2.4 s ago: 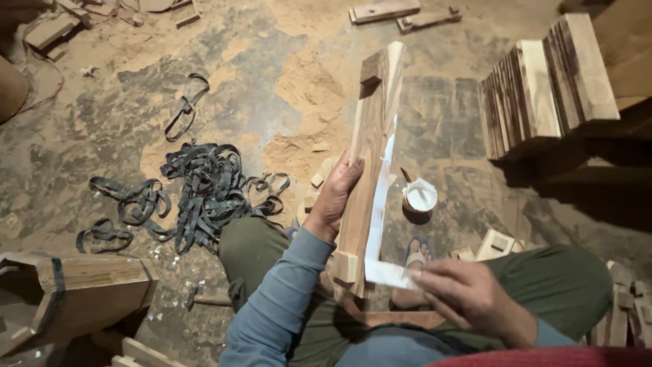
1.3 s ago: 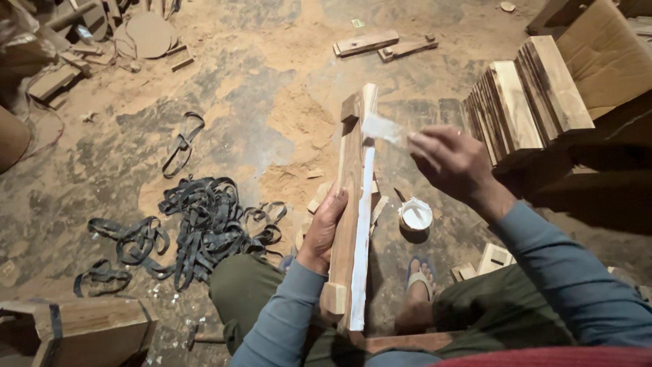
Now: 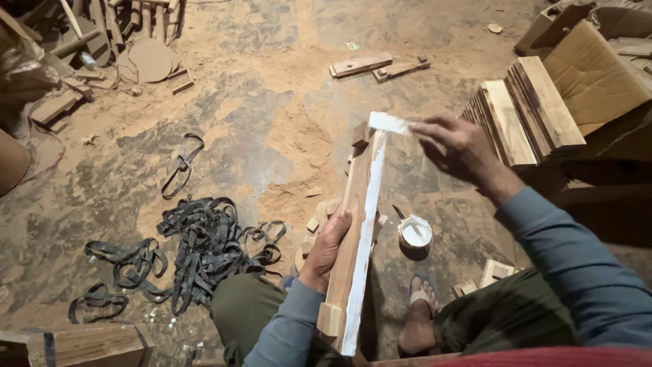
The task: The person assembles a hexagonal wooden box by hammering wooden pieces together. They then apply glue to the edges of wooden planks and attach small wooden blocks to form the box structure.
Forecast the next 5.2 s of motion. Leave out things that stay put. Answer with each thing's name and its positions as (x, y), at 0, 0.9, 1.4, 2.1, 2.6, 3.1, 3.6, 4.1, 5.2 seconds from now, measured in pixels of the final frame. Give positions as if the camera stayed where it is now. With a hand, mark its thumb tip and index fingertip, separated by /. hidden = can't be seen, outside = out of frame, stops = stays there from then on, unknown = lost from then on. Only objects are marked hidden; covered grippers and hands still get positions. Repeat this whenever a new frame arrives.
wooden plank with two small blocks: (357, 232) (360, 224) (348, 209) (312, 222) (322, 221) (345, 233) (361, 244) (357, 247) (329, 212)
flat glue spreader: (395, 125) (410, 121) (396, 312) (419, 234) (416, 234) (435, 196) (394, 165) (409, 128) (467, 169)
left hand: (347, 212)/(363, 199) (347, 209)/(356, 191) (337, 205)/(324, 180) (301, 211)/(296, 193) (311, 210)/(310, 195) (338, 214)/(348, 203) (353, 223)/(364, 203) (346, 231)/(360, 207) (316, 206)/(317, 188)
right hand: (415, 141)/(410, 129) (428, 143)/(425, 129) (436, 308)/(412, 306) (420, 241)/(420, 243) (415, 244)/(417, 247) (453, 212)/(441, 208) (407, 191)/(406, 172) (428, 155)/(427, 138) (442, 202)/(451, 190)

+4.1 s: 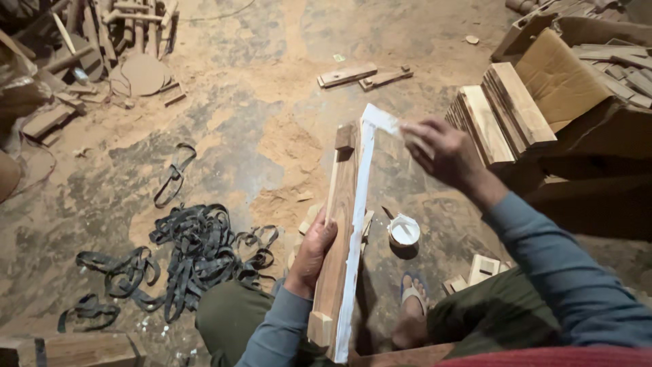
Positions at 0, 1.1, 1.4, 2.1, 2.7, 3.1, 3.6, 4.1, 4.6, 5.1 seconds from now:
wooden plank with two small blocks: (344, 236) (317, 205) (312, 216) (309, 204) (317, 213) (317, 213) (328, 209) (330, 249) (337, 253) (333, 268)
flat glue spreader: (387, 122) (443, 160) (471, 198) (374, 276) (378, 277) (392, 265) (360, 181) (306, 240) (415, 149) (425, 190)
left hand: (333, 220)/(346, 200) (304, 200)/(305, 184) (290, 204)/(293, 194) (309, 200)/(296, 194) (291, 202)/(295, 195) (288, 200)/(298, 196) (300, 221)/(295, 221) (334, 257)/(329, 239) (326, 269)/(328, 258) (319, 274)/(327, 261)
right hand: (406, 147)/(404, 131) (422, 192)/(431, 181) (447, 223)/(455, 220) (363, 285)/(387, 265) (387, 255)/(392, 256) (386, 243)/(399, 242) (374, 194)/(387, 174) (335, 232)/(336, 220) (402, 182)/(407, 178) (410, 213)/(408, 215)

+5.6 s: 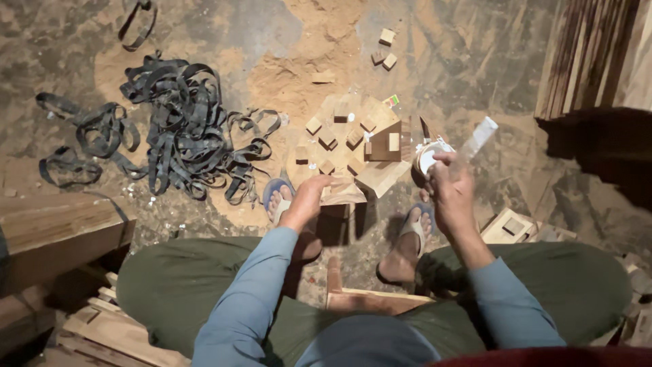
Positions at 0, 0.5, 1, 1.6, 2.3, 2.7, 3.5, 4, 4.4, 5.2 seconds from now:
wooden plank with two small blocks: (341, 191) (357, 187) (361, 189) (364, 188) (371, 186) (371, 187) (356, 189) stops
flat glue spreader: (476, 141) (437, 148) (423, 147) (421, 148) (417, 150) (416, 146) outside (642, 127) (635, 116) outside
plain pale wooden plank: (638, 53) (638, 53) (638, 53) (638, 53) (638, 53) (638, 53) (638, 53) (638, 53) outside outside
left hand: (321, 196)/(337, 181) (325, 199)/(343, 182) (326, 201)/(342, 182) (332, 197)/(341, 181) (336, 193)/(343, 182) (333, 190)/(340, 180) (304, 208)/(300, 175) (262, 186)/(256, 164) (258, 174)/(247, 153) (474, 234)/(470, 169)
right hand: (438, 164)/(436, 158) (403, 175)/(413, 160) (395, 177)/(402, 162) (394, 178)/(401, 165) (391, 177)/(399, 164) (391, 175)/(396, 162) (638, 106)/(648, 123) (622, 95)/(617, 100) (634, 79)/(619, 83) outside

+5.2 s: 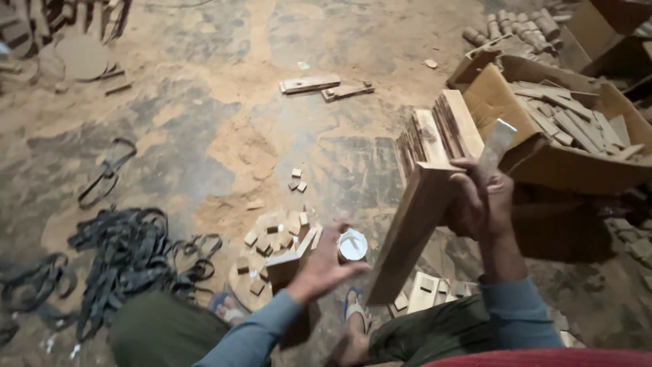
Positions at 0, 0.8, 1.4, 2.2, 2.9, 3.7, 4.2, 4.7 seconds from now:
flat glue spreader: (494, 149) (355, 245) (354, 248) (294, 242) (298, 308) (285, 363) (285, 183) (283, 267)
plain pale wooden plank: (413, 229) (247, 243) (260, 245) (271, 255) (247, 248) (245, 252) (256, 265) (250, 267)
left hand: (366, 266)/(349, 224) (237, 249)/(228, 225) (255, 249)/(249, 226) (268, 245)/(268, 216) (244, 239)/(246, 210) (242, 241)/(248, 216) (255, 247)/(258, 219) (252, 250)/(255, 219)
right hand: (454, 174)/(453, 164) (356, 253)/(357, 254) (351, 249)/(349, 251) (305, 275)/(301, 248) (337, 323)/(319, 304) outside/(308, 357) (306, 208)/(297, 187) (320, 288)/(300, 270)

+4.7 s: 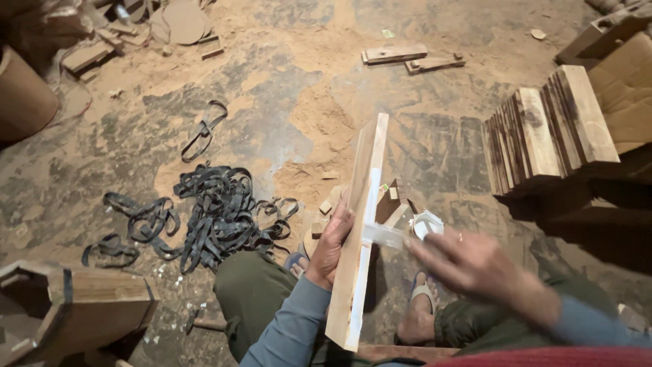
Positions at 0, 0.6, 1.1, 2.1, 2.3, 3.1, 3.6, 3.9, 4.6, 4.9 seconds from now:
flat glue spreader: (387, 236) (401, 170) (419, 106) (420, 132) (404, 173) (447, 210) (429, 229) (427, 233) (388, 167) (377, 252)
plain pale wooden plank: (358, 232) (357, 236) (364, 234) (363, 227) (360, 226) (329, 222) (318, 225) (333, 218) (353, 224) (345, 216)
left hand: (354, 216)/(353, 187) (353, 215)/(355, 189) (356, 221)/(357, 189) (351, 217)/(363, 184) (351, 212)/(358, 184) (312, 213)/(318, 201) (311, 213)/(310, 200) (325, 205)/(323, 190) (347, 209)/(349, 189) (336, 205)/(337, 182)
right hand: (423, 263)/(407, 243) (423, 203)/(416, 177) (438, 138)/(433, 116) (455, 167)/(440, 156) (424, 185)/(410, 177) (449, 240)/(449, 225) (422, 233)/(424, 234) (422, 237)/(423, 238) (403, 204)/(401, 179) (400, 283)/(390, 258)

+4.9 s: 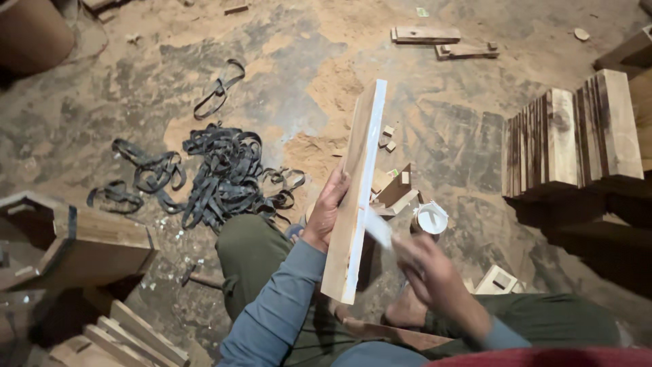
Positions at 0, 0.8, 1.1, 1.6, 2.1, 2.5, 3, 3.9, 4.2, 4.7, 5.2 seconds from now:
flat glue spreader: (383, 231) (373, 286) (371, 277) (391, 289) (374, 237) (370, 254) (383, 279) (432, 227) (428, 200) hidden hidden
plain pale wooden plank: (356, 192) (350, 188) (349, 186) (342, 180) (343, 182) (341, 182) (329, 180) (308, 174) (330, 150) (342, 168) (353, 199)
left hand: (348, 178)/(352, 156) (340, 175)/(343, 152) (338, 177)/(341, 156) (330, 169)/(333, 150) (332, 169)/(340, 156) (329, 169)/(334, 154) (313, 168)/(324, 164) (299, 165)/(295, 158) (324, 141)/(308, 122) (344, 163)/(342, 163) (342, 195)/(346, 192)
right hand: (401, 266)/(395, 239) (411, 303)/(393, 283) (402, 296)/(386, 271) (431, 320)/(413, 295) (410, 268)/(398, 249) (401, 294)/(389, 266) (423, 306)/(410, 282) (432, 230)/(433, 237) (474, 195)/(477, 195) (357, 185)/(344, 165) (360, 202)/(357, 187)

